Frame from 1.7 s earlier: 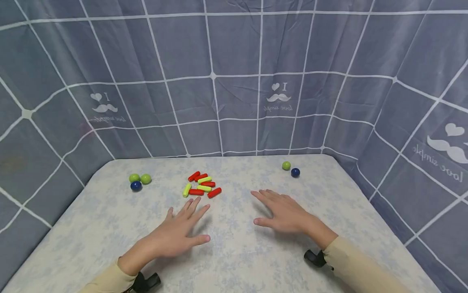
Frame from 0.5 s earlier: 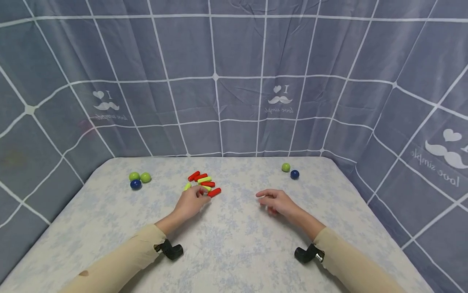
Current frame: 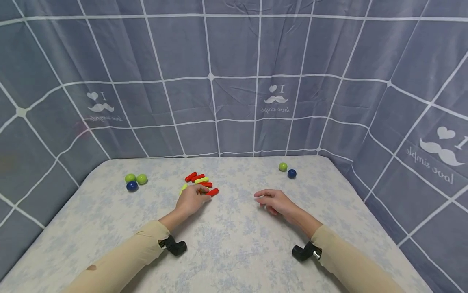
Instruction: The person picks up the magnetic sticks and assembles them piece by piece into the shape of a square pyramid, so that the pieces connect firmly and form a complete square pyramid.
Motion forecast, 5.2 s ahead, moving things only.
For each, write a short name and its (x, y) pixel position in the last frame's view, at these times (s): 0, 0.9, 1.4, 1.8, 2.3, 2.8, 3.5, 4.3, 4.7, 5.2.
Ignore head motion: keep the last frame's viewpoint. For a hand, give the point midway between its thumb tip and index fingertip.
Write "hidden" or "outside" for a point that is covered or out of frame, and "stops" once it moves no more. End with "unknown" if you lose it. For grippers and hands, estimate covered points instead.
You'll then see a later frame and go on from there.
red magnetic stick: (212, 193) (214, 194) (213, 200) (213, 205) (215, 209) stops
left hand: (208, 195) (207, 194) (206, 201) (207, 205) (209, 210) stops
right hand: (253, 198) (260, 193) (265, 188) (271, 183) (276, 178) (284, 172) (292, 170) (290, 172) (291, 172) (284, 177)

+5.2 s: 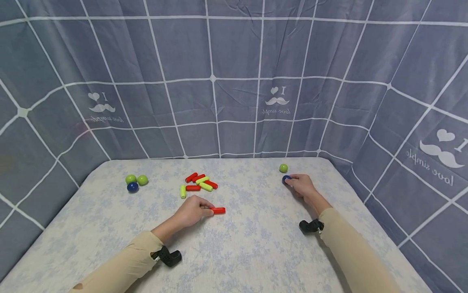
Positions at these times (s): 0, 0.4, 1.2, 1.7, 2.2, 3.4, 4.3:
red magnetic stick: (218, 211) (218, 211) (218, 210) (221, 209) (224, 209) stops
blue magnetic ball: (287, 180) (278, 186) (254, 200) (245, 205) (240, 206) stops
left hand: (212, 212) (212, 212) (212, 211) (215, 210) (218, 209) (213, 202) (179, 193)
right hand: (285, 178) (276, 184) (250, 199) (242, 203) (236, 206) stops

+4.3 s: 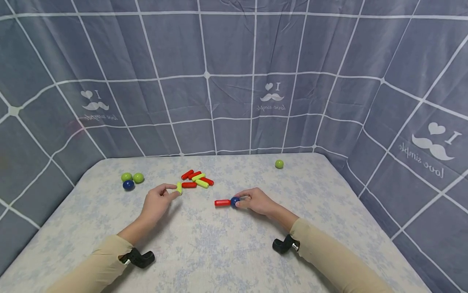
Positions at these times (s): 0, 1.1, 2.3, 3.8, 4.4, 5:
blue magnetic ball: (129, 185) (128, 185) (129, 185) (162, 194) (186, 200) (203, 201)
left hand: (175, 190) (128, 183) (122, 186) (158, 194) (182, 199) (199, 202)

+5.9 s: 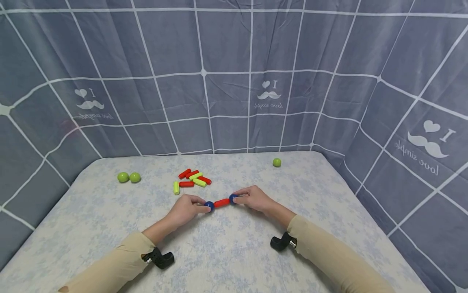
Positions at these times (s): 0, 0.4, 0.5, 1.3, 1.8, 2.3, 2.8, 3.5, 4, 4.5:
blue magnetic ball: (234, 199) (232, 196) (232, 195) (227, 192) stops
blue magnetic ball: (208, 207) (212, 210) (213, 210) (222, 215) stops
left hand: (206, 208) (209, 213) (210, 214) (219, 219) (216, 215) (189, 197) (173, 188) (172, 192) (172, 193) (169, 194)
right hand: (230, 198) (229, 195) (229, 195) (224, 192) stops

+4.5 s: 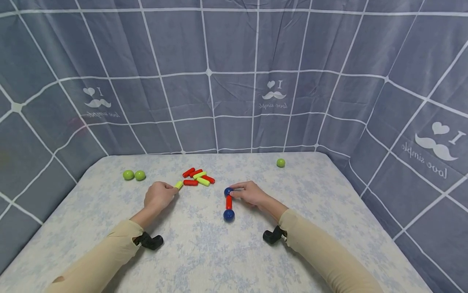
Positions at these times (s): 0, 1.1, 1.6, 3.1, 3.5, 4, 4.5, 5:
yellow-green magnetic stick: (178, 186) (200, 193) (211, 194) (218, 194) stops
left hand: (173, 193) (193, 196) (205, 195) (211, 195) (196, 192) (173, 183) (154, 174) (142, 170)

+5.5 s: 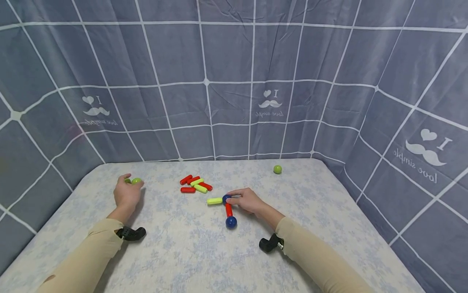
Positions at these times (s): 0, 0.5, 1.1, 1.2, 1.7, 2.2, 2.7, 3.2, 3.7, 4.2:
green magnetic ball: (136, 181) (137, 182) (140, 184) (141, 184) (147, 187) (161, 190) (179, 195) (190, 199) (200, 202) (203, 203)
left hand: (131, 178) (133, 180) (136, 182) (136, 182) (145, 186) (160, 189) (178, 193) (190, 197) (200, 200) (203, 201)

